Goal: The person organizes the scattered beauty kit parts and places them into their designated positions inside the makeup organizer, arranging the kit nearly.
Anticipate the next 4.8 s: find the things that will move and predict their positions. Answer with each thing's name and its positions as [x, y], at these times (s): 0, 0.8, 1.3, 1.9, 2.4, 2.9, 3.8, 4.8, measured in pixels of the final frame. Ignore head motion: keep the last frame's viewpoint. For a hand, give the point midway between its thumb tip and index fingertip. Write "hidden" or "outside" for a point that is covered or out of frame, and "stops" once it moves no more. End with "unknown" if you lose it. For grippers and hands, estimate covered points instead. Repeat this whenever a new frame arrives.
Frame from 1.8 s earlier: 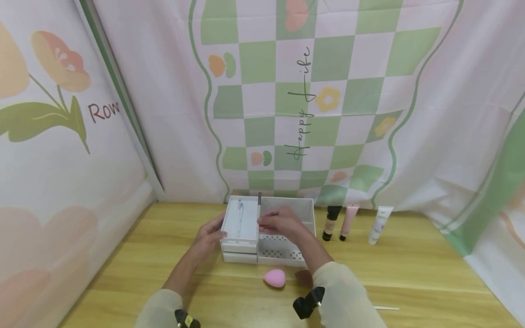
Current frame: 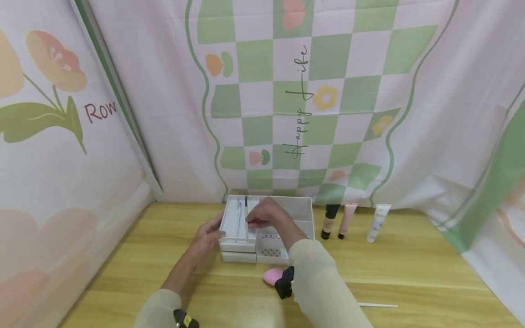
right hand: [258, 220] [259, 221] [258, 221] [259, 220] [264, 219] [272, 223] [306, 235] [359, 267]

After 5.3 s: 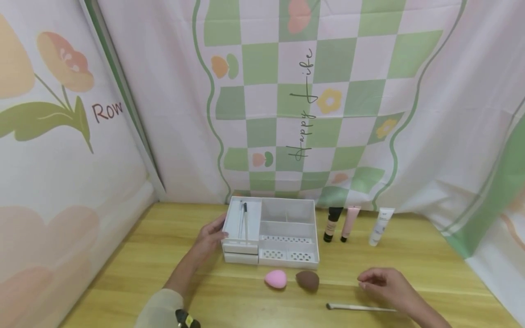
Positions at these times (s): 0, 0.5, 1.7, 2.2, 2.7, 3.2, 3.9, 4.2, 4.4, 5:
white makeup brush with rounded brown tip: [362, 308] [362, 308] [361, 306] [359, 295] [353, 286] [342, 274] [326, 254] [321, 247] [317, 239] [302, 221]
right hand: [371, 283] [370, 303] [372, 313] [372, 303] [365, 292] [355, 278] [338, 258] [334, 250] [332, 243] [317, 224]

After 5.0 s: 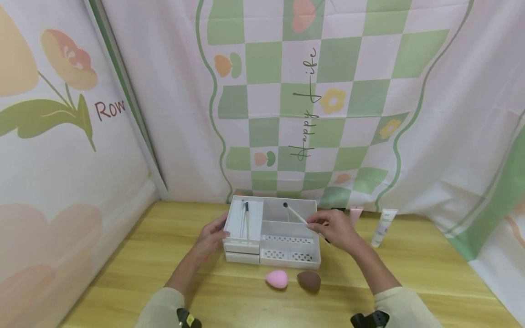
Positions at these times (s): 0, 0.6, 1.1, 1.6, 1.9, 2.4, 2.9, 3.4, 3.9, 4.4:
white makeup brush with rounded brown tip: [305, 222] [293, 217] [287, 221] [286, 225] [286, 229] [286, 236] [285, 238] stops
right hand: [319, 225] [306, 220] [301, 223] [299, 228] [300, 232] [299, 237] stops

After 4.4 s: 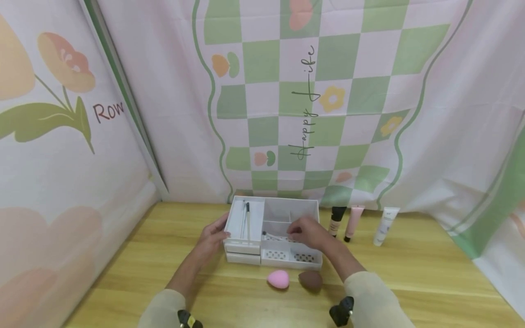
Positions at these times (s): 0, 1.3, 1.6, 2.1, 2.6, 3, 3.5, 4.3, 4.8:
pink makeup sponge: [279, 279] [279, 279] [279, 279] [279, 279] [278, 279] [279, 278] [279, 278] [283, 262] [283, 249]
right hand: [298, 237] [314, 239] [309, 253] [293, 273] [291, 281] [292, 280] [292, 280] [297, 265] [298, 252]

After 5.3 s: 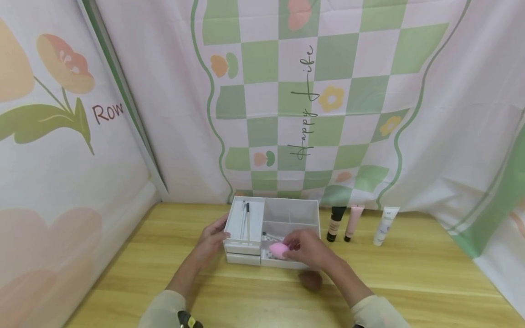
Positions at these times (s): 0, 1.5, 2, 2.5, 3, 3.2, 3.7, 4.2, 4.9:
right hand: [294, 251] [289, 253] [290, 253] [295, 250] [304, 255] [307, 256] [314, 265] [322, 274] [323, 282]

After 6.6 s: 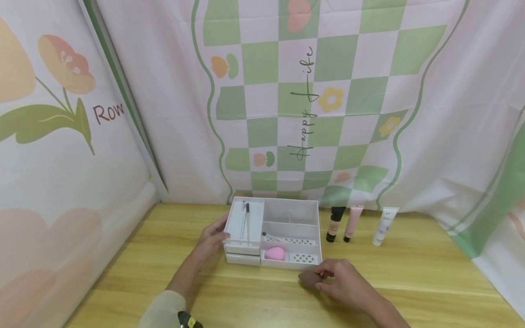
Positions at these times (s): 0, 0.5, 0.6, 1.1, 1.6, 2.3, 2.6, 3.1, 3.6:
brown makeup sponge: [310, 280] [310, 275] [310, 274] [310, 268] [309, 261] [308, 255] [306, 254] [301, 253] [300, 254]
right hand: [325, 282] [325, 279] [325, 279] [325, 272] [324, 265] [323, 256] [321, 255] [316, 255] [315, 256]

